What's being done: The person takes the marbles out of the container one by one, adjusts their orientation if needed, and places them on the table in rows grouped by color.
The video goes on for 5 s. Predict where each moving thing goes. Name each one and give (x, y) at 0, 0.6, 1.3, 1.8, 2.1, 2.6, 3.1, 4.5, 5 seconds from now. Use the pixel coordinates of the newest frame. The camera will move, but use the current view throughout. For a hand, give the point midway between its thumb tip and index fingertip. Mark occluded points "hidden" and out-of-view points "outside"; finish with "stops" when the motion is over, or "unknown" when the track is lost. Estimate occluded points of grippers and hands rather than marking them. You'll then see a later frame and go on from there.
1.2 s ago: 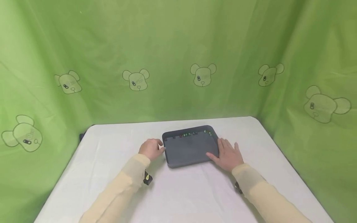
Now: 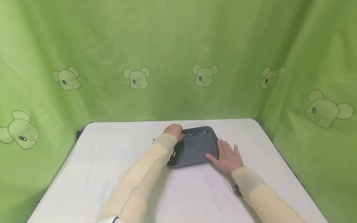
green glass marble: hidden hidden hidden hidden (170, 130) (152, 142) (150, 152) stops
left hand: (190, 134) (191, 135) (190, 136) (191, 132) (183, 132) (162, 142) (161, 152) (163, 153) (163, 149)

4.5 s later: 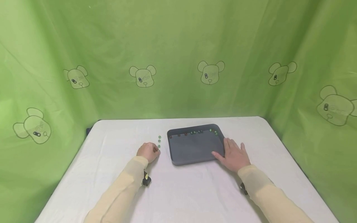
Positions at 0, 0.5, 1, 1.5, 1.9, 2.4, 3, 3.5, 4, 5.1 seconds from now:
left hand: (168, 151) (169, 147) (184, 152) (184, 154) stops

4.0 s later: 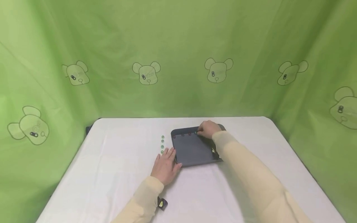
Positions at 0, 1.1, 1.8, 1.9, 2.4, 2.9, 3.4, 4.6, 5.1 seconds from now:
green glass marble: (198, 133) (200, 135) (173, 147) (169, 151) (161, 158) stops
right hand: (206, 133) (208, 135) (182, 147) (178, 150) (172, 157) (171, 156) (181, 148) (232, 140) (233, 140)

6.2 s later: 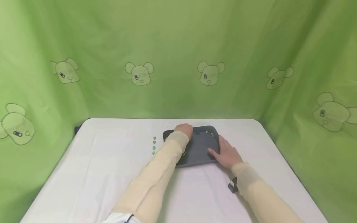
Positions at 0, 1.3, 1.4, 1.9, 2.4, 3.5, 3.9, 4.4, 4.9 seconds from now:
green glass marble: hidden hidden (177, 132) (156, 142) (150, 153) (153, 166) stops
left hand: (197, 134) (190, 132) (185, 131) (167, 141) (161, 152) (164, 165) (164, 165) (167, 158) (179, 148)

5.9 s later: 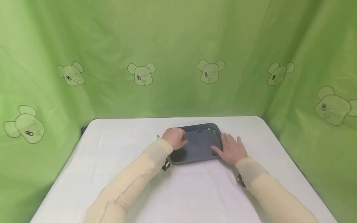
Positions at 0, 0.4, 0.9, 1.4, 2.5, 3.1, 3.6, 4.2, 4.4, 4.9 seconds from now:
green glass marble: (197, 131) (197, 131) (197, 131) hidden hidden (179, 128) (152, 142) (153, 165) (155, 167) (156, 168)
left hand: (194, 140) (202, 134) (204, 133) (207, 132) (204, 132) (191, 129) (164, 142) (163, 163) (165, 167) (166, 168)

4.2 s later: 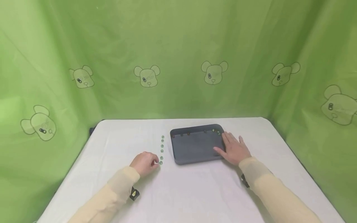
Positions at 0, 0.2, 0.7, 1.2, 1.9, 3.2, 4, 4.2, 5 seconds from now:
left hand: (167, 163) (169, 166) (169, 167) (170, 168) (170, 164) (215, 136) (222, 135) stops

